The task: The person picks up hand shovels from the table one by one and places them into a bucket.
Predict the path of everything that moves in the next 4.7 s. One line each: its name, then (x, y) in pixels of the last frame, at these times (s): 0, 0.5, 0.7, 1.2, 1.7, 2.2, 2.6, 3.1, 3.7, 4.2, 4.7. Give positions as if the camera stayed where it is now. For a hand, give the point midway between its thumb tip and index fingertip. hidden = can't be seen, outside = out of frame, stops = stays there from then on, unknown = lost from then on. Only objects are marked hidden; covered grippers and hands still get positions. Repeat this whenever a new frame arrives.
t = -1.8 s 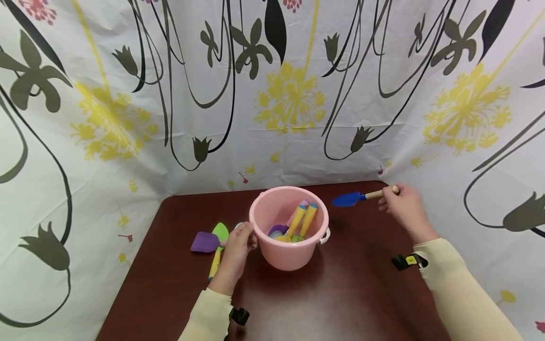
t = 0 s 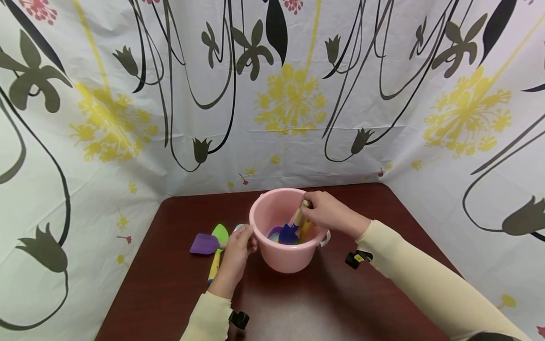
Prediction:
dark blue shovel with wooden handle: (295, 224) (289, 234) (289, 234) (300, 236) stops
left hand: (258, 230) (258, 230) (258, 230) (258, 230) (258, 230) (258, 230) (259, 230) (256, 231) (232, 250) (220, 256) (242, 241)
right hand: (306, 211) (300, 216) (301, 215) (315, 202) (336, 209) (334, 208) (326, 209) stops

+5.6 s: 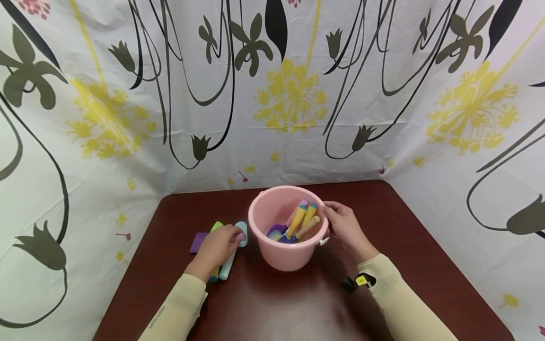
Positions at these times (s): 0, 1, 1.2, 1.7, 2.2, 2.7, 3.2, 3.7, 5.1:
purple shovel with pink handle: (206, 242) (213, 222) (221, 218) (246, 201) (270, 192) (284, 204) (283, 219) (276, 228) (285, 223)
left hand: (246, 239) (215, 204) (220, 197) (243, 177) (270, 165) (289, 178) (288, 198) (285, 206) (243, 223)

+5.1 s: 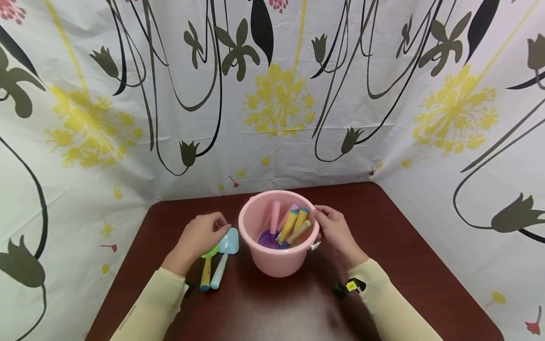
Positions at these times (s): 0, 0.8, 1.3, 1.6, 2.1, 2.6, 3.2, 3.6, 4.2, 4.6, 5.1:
green shovel with yellow handle: (208, 260) (208, 260) (206, 260) (203, 258) (193, 246) (193, 223) (218, 221) (235, 227) (249, 228) (251, 232) (255, 233)
left hand: (233, 229) (212, 272) (208, 272) (205, 266) (194, 246) (186, 226) (208, 221) (229, 226) (250, 222) (259, 218) (265, 211)

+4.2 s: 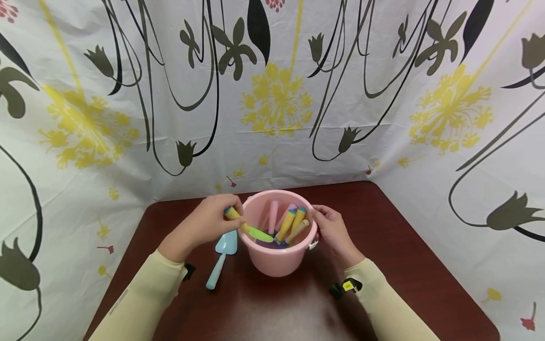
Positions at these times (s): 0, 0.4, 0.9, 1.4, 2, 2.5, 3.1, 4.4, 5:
green shovel with yellow handle: (247, 228) (248, 232) (252, 233) (262, 228) stops
light blue shovel: (222, 257) (222, 257) (222, 257) (222, 257) (222, 257) (222, 257) (221, 256) (213, 244) (193, 234)
left hand: (247, 222) (257, 218) (263, 211) (253, 210) (229, 239) (223, 255) (227, 264) (211, 242) (190, 231)

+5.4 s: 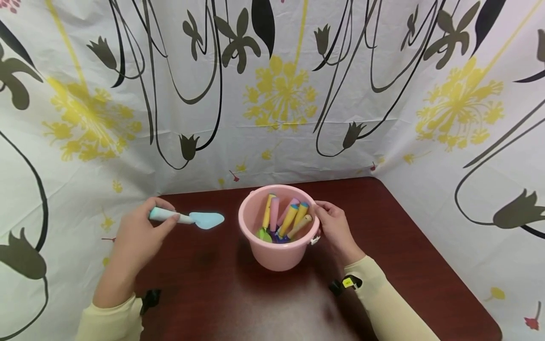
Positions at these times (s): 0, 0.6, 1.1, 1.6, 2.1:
light blue shovel: (187, 219) (213, 205) (250, 216) (262, 227) (264, 235)
left hand: (180, 214) (206, 201) (247, 207) (267, 220) (267, 215)

